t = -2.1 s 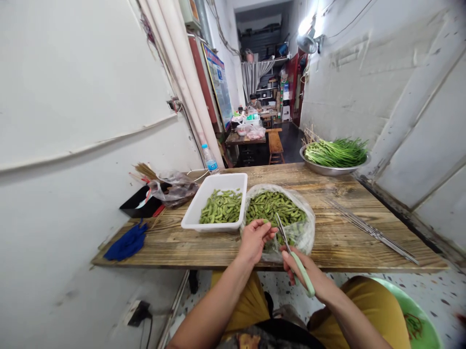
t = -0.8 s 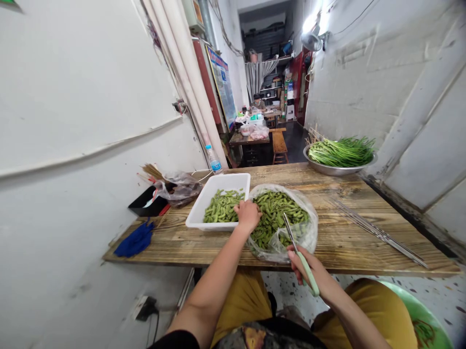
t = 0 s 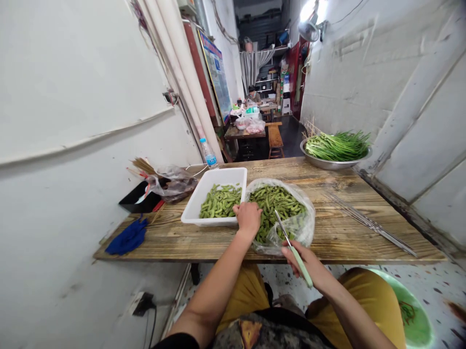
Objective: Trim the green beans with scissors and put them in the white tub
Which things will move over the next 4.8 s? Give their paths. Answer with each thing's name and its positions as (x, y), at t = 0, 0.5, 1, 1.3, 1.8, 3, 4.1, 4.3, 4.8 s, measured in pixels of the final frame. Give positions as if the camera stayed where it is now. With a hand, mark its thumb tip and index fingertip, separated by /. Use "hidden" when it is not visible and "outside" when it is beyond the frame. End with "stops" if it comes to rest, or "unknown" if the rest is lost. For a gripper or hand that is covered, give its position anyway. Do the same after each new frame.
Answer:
green bean pod: hidden (276, 225) (272, 226) (274, 228) (234, 205) hidden hidden hidden hidden
green bean pod: hidden hidden hidden hidden hidden (277, 222) (242, 209) hidden hidden
left hand: (262, 210)/(260, 213) (276, 224)/(276, 222) (273, 217)/(270, 223) (273, 218)/(270, 222) (240, 204)/(240, 201) (275, 222)/(277, 217) (248, 207)/(247, 206) (247, 200)/(248, 193) (263, 202)/(263, 204)
right hand: (282, 248)/(281, 248) (283, 244)/(280, 245) (282, 245)/(279, 247) (281, 245)/(280, 254) (286, 242)/(282, 245) (283, 243)/(280, 235) (281, 238)/(281, 248) (288, 241)/(284, 252) (289, 247)/(284, 250)

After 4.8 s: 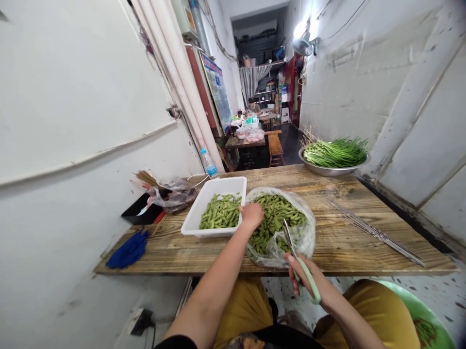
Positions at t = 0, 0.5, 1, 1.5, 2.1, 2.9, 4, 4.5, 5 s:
scissors with pale green handles: (296, 260) (286, 247) (285, 247) (286, 251) (293, 254) (294, 259) hidden (287, 253) (295, 254)
left hand: (263, 211)/(263, 213) (270, 227)/(271, 223) (270, 229)/(269, 226) (267, 223)/(261, 225) (242, 216)/(244, 210) (266, 225)/(269, 226) (269, 220)/(270, 220) (270, 232)/(275, 236) (234, 215)/(234, 209)
right hand: (289, 257)/(284, 261) (274, 246)/(280, 256) (274, 247)/(276, 251) (276, 248)/(273, 252) (285, 250)/(284, 265) (283, 257)/(283, 266) unknown

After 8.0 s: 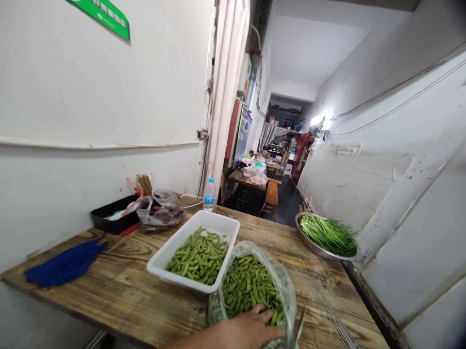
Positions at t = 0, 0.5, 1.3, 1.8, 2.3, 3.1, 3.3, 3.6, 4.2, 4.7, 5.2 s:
scissors with pale green handles: hidden hidden outside outside outside (272, 345) (274, 347) outside outside outside outside
clear plastic bag of green beans: (253, 294) (255, 283) (263, 306) (264, 307) (264, 302) stops
green bean pod: hidden hidden hidden hidden hidden (256, 309) (254, 299) (257, 303) (265, 311) (264, 317) hidden
left hand: outside/(284, 335) (275, 336)/(286, 319) (269, 314)/(288, 290) (261, 279)/(267, 267) (251, 281)/(257, 275) (261, 302)/(260, 301) (262, 300)/(258, 297) (263, 291)/(260, 298) (267, 310)/(264, 318) (265, 318)/(263, 325) (258, 296)/(260, 295)

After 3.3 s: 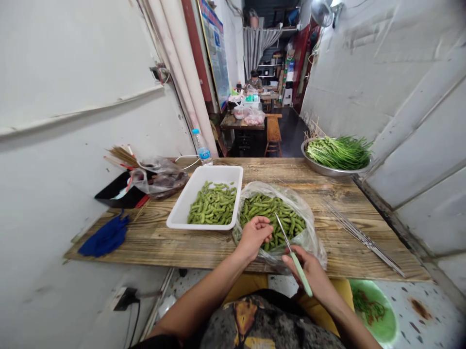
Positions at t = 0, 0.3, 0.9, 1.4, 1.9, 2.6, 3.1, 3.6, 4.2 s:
scissors with pale green handles: (292, 254) (298, 258) (296, 260) (297, 261) (304, 260) (299, 258) stops
green bean pod: (269, 227) (271, 229) (280, 233) (280, 237) hidden hidden hidden hidden hidden
green bean pod: hidden hidden hidden hidden hidden (282, 235) (275, 230) (285, 235) (225, 199)
left hand: (275, 226)/(272, 224) (276, 220)/(274, 224) (282, 232)/(280, 237) (280, 238)/(280, 242) (273, 222)/(274, 221) (280, 234)/(282, 235) (280, 230)/(277, 230) (284, 230)/(274, 232) (235, 201)/(233, 196)
right hand: (284, 257)/(285, 256) (291, 262)/(288, 256) (291, 266)/(290, 252) (294, 266)/(292, 255) (297, 264)/(294, 258) (293, 264)/(290, 253) (293, 260)/(291, 257) (291, 257)/(288, 259) (292, 257)/(287, 257)

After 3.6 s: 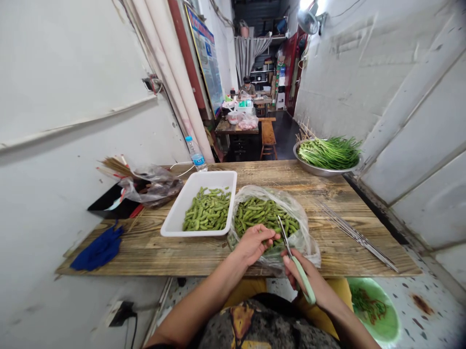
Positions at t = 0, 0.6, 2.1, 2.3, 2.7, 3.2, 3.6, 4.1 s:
green bean pod: (277, 237) (218, 204) hidden hidden hidden hidden hidden hidden
green bean pod: hidden hidden (271, 226) (274, 232) (234, 211) hidden hidden hidden
left hand: (276, 232)/(267, 234) (228, 205)/(226, 201) (271, 222)/(265, 221) (276, 228)/(268, 227) (241, 213)/(239, 207) (260, 210)/(261, 210) (271, 220)/(276, 221) (276, 226)/(275, 229)
right hand: (284, 259)/(282, 260) (285, 258)/(282, 259) (285, 258)/(279, 257) (282, 256)/(278, 258) (281, 257)/(279, 257) (282, 257)/(280, 256) (281, 251)/(278, 250) (281, 254)/(280, 256)

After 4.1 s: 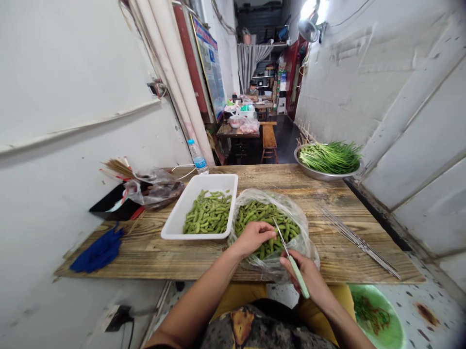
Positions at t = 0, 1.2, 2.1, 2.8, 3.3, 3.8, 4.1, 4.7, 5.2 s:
green bean pod: hidden hidden hidden hidden hidden hidden hidden (270, 232) (270, 220)
left hand: (276, 230)/(276, 233) (254, 210)/(256, 206) (272, 229)/(274, 233) (272, 226)/(267, 224) (264, 225)/(262, 225) (266, 221)/(264, 218) (267, 219)/(266, 220) (271, 234)/(273, 236) (272, 221)/(269, 215)
right hand: (281, 259)/(281, 261) (284, 259)/(280, 259) (280, 256)/(279, 251) (282, 252)/(277, 258) (277, 253)/(278, 260) (282, 255)/(276, 258) (282, 256)/(278, 256) (278, 265)/(278, 263) (284, 255)/(277, 257)

